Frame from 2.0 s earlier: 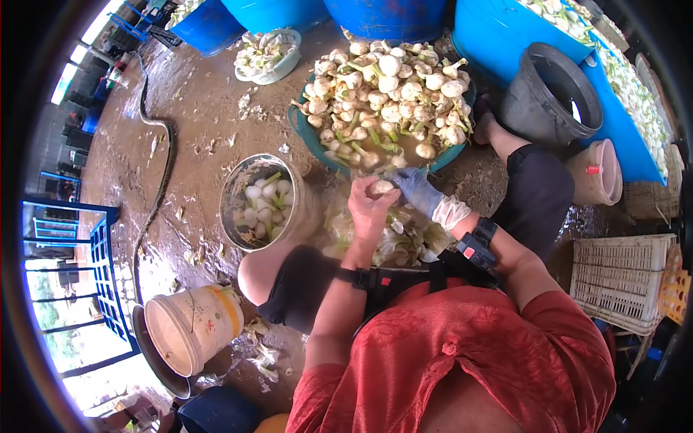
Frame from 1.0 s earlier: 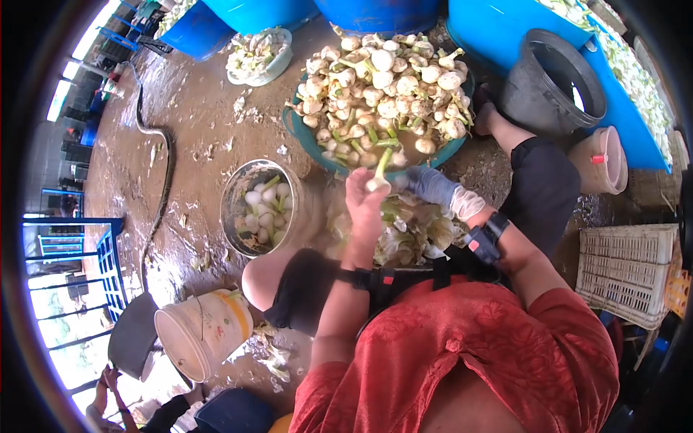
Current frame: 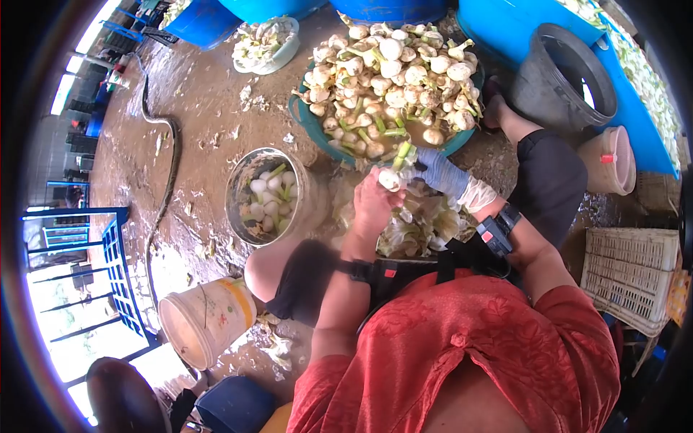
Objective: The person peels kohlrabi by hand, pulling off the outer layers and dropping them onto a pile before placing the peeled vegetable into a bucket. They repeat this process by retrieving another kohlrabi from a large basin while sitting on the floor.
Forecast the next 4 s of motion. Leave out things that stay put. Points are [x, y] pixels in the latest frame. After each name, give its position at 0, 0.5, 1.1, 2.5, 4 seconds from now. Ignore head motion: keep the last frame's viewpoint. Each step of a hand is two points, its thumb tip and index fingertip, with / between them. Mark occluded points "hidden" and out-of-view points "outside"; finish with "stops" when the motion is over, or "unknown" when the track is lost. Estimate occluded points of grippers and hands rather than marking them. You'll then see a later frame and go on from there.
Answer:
white bulb with green stalk: [390, 179] [394, 181] [394, 181] [388, 193] [395, 189]
left hand: [376, 168]/[396, 170] [379, 170]/[396, 178] [407, 189]/[390, 171] [374, 181]/[390, 176] [409, 197]/[402, 187]

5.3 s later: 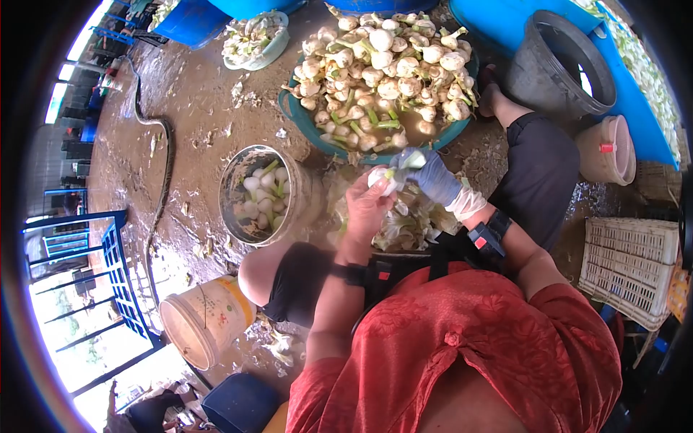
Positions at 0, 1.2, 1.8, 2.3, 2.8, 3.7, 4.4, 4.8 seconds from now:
white bulb with green stalk: [380, 179] [383, 182] [352, 187] [253, 196] hidden hidden hidden hidden
white bulb with green stalk: hidden hidden hidden hidden [363, 146] [355, 173] [344, 192] [338, 184]
left hand: [382, 178]/[385, 167] [383, 188]/[383, 168] [337, 178]/[349, 176] [267, 200]/[293, 174] [334, 169]/[338, 167] [363, 183]/[346, 168] [314, 195]/[347, 194] [342, 194]/[332, 184]
right hand: [396, 177]/[397, 166] [399, 168]/[398, 168] [413, 218]/[412, 216] [367, 156]/[381, 156] [356, 133]/[355, 140] [366, 164]/[364, 161] [360, 182]/[355, 180] [365, 172]/[358, 166]

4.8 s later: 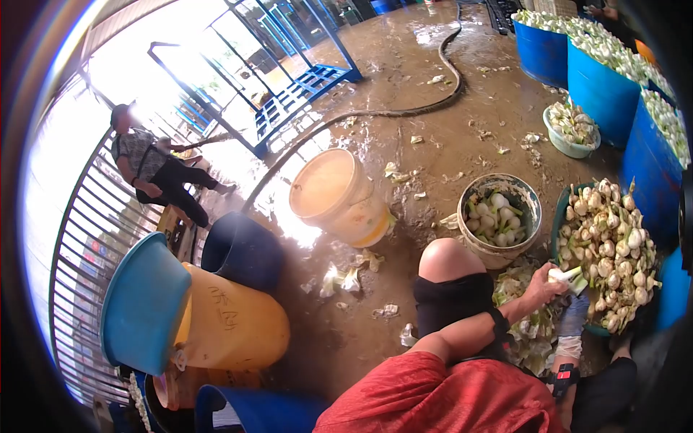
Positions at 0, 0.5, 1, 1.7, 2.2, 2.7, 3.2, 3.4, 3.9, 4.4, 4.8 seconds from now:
white bulb with green stalk: hidden hidden hidden hidden [625, 276] [581, 283] [575, 281] [576, 294] [573, 292] [581, 297] [578, 289]
left hand: [565, 285]/[561, 274] [561, 279]/[565, 278] [552, 251]/[561, 255] [582, 301]/[580, 305] [584, 304]/[582, 307] [576, 292]/[573, 287] [580, 289]/[582, 276] [578, 306]/[581, 284] [574, 304]/[574, 284] [582, 287]/[584, 286] [584, 290]/[575, 281]
right hand: [570, 290]/[570, 283] [584, 303]/[582, 300] [568, 333]/[569, 329] [591, 317]/[587, 315] [626, 278]/[623, 287] [581, 280]/[579, 276] [589, 288]/[585, 285] [590, 286]/[585, 290] [581, 291]/[580, 291] [585, 304]/[587, 296] [578, 303]/[582, 299]

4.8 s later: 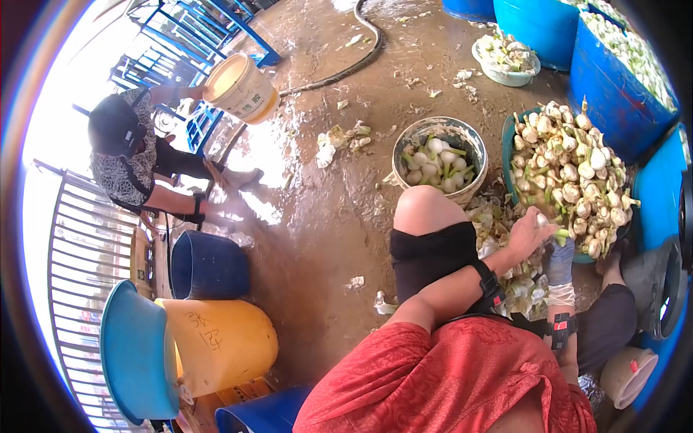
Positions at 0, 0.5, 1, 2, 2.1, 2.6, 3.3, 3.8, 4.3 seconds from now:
white bulb with green stalk: [544, 223] [544, 223] [551, 235] [548, 232] [541, 228] [511, 197] hidden hidden hidden
left hand: [551, 224]/[539, 215] [553, 230]/[540, 216] [552, 244]/[557, 224] [543, 217]/[551, 222] [537, 212]/[546, 218] [503, 184]/[513, 184] [524, 194]/[524, 195] [488, 168]/[477, 162] [499, 153]/[498, 154]
right hand: [547, 237]/[551, 233] [558, 235]/[558, 227] [542, 257]/[548, 248] [526, 273]/[530, 273] [523, 277]/[528, 272] [516, 263]/[517, 260] [550, 225]/[551, 226] [556, 236]/[558, 237] [562, 226]/[560, 224]

